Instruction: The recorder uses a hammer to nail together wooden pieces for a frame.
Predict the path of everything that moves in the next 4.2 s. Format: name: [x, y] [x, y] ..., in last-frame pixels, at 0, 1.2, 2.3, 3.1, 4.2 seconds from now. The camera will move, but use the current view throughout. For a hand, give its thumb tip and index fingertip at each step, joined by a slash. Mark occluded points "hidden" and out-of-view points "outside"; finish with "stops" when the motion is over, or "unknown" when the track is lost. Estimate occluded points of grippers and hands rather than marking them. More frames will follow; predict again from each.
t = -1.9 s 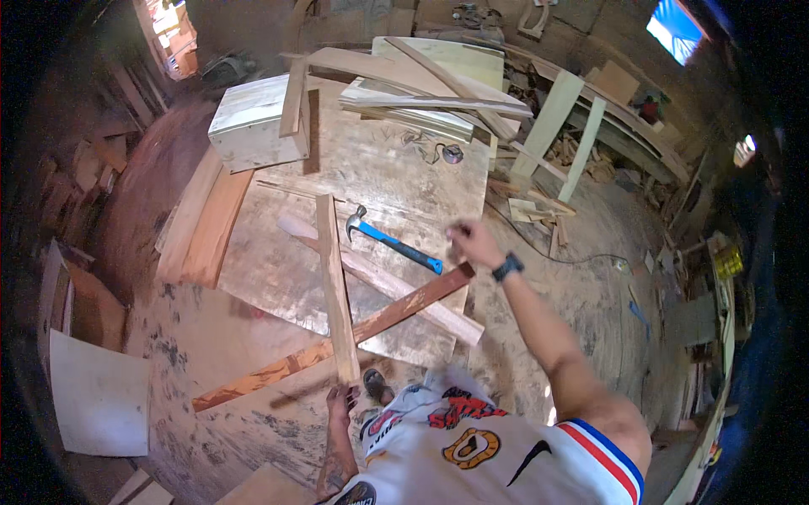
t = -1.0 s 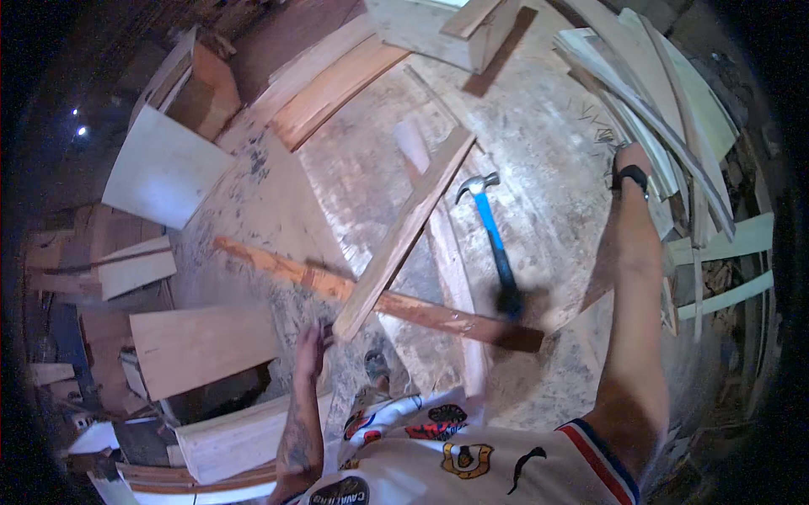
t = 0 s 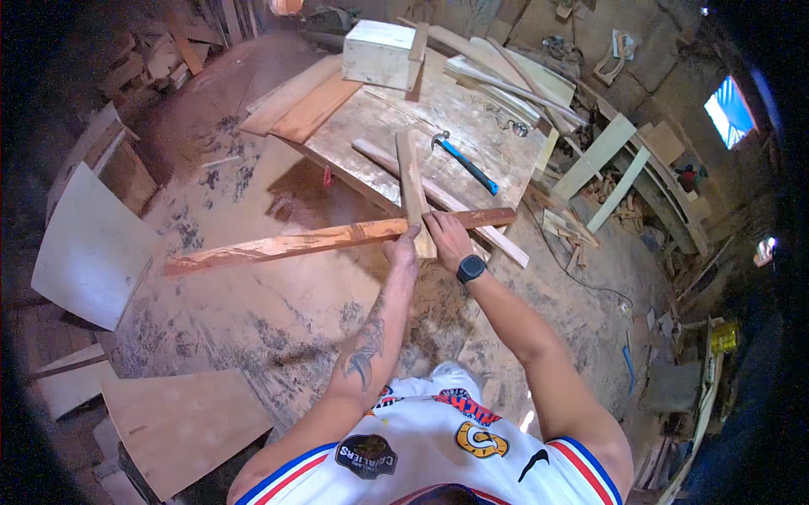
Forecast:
long reddish-brown wooden slat: [341, 236] [432, 279] [411, 290] [409, 287] [401, 292]
pale pinkish wooden slat: [442, 198] [311, 319] [322, 320] stops
short tan wooden slat: [412, 189] [340, 307] stops
left hand: [413, 227]/[407, 224] [316, 322]/[313, 308] [325, 322]/[320, 313] stops
right hand: [434, 236]/[426, 213] [391, 322]/[393, 315] [382, 315]/[384, 307] [385, 310]/[385, 303] [387, 308]/[387, 303]

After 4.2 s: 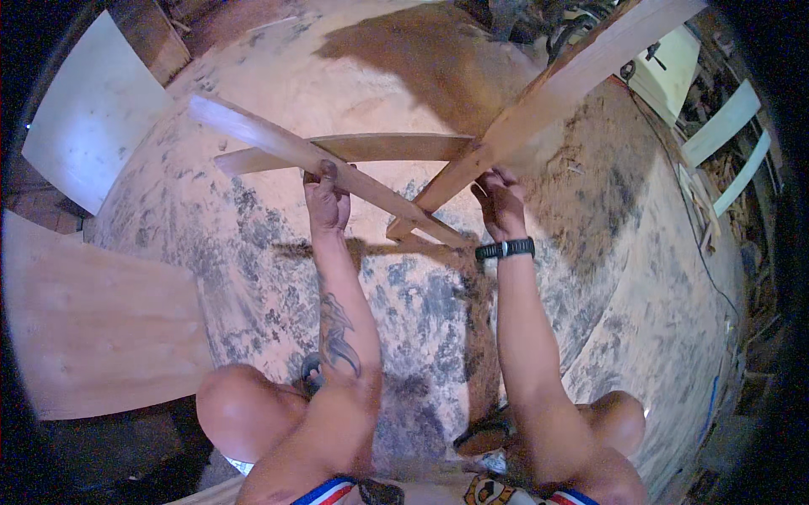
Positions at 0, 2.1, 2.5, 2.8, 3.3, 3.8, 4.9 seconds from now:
long reddish-brown wooden slat: [537, 111] [557, 113] [547, 114] [525, 111] [538, 110] [531, 116] [524, 119]
pale pinkish wooden slat: [329, 167] [347, 159] [339, 161] [320, 166] [333, 162] [324, 163] [319, 163]
short tan wooden slat: [373, 146] [396, 141] [387, 143] [366, 147] [381, 143] [371, 146] [369, 147]
right hand: [482, 174]/[484, 164] [480, 165]/[475, 158] [478, 169]/[473, 157] [474, 166]/[466, 157] [474, 168]/[470, 156] [479, 159]/[472, 148] [511, 161]/[504, 159]

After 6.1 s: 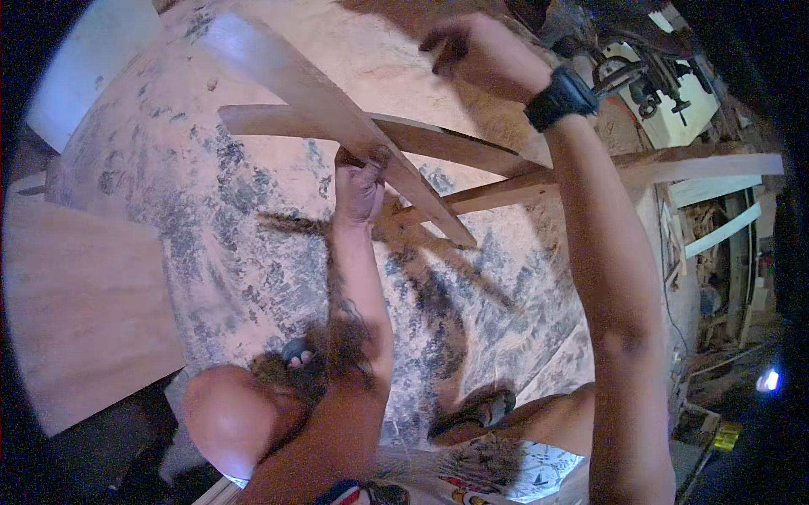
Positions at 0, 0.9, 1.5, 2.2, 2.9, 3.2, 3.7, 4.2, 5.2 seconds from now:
long reddish-brown wooden slat: [619, 172] [605, 163] [626, 161] [612, 163] [615, 165] [614, 164] [625, 163] [612, 164] [626, 146]
short tan wooden slat: [404, 135] [407, 133] [408, 133] [400, 136] [405, 137] [403, 137] [406, 136] [406, 136] [440, 140]
left hand: [378, 153]/[363, 127] [395, 149]/[385, 121] [390, 152]/[382, 127] [385, 153]/[377, 118] [387, 152]/[376, 123] [384, 153]/[375, 124] [385, 153]/[372, 125] [387, 152]/[374, 119] [350, 149]/[332, 126]
right hand: [443, 71]/[436, 61] [405, 133]/[382, 133] [428, 136]/[401, 139] [396, 138]/[366, 138] [397, 136]/[374, 138] [394, 140]/[368, 137] [422, 138]/[395, 138] [400, 138]/[372, 134] [552, 186]/[571, 166]

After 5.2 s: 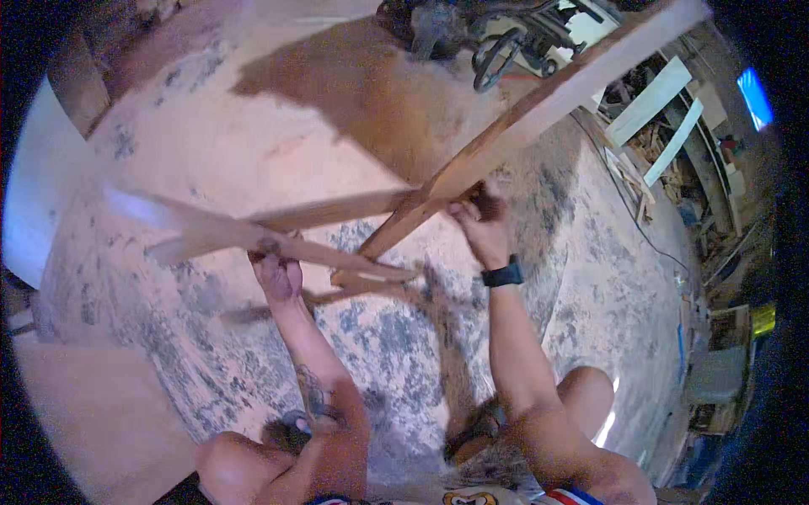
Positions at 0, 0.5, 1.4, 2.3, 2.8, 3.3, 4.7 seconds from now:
long reddish-brown wooden slat: [512, 133] hidden outside hidden hidden hidden outside
pale pinkish wooden slat: [259, 237] hidden outside hidden hidden outside outside
short tan wooden slat: [335, 210] [675, 38] outside outside outside outside outside
right hand: [455, 205]/[468, 178] [752, 203]/[748, 187] outside [622, 11]/[618, 16] [627, 7]/[622, 11] [664, 32]/[659, 39] [713, 57]/[706, 62]

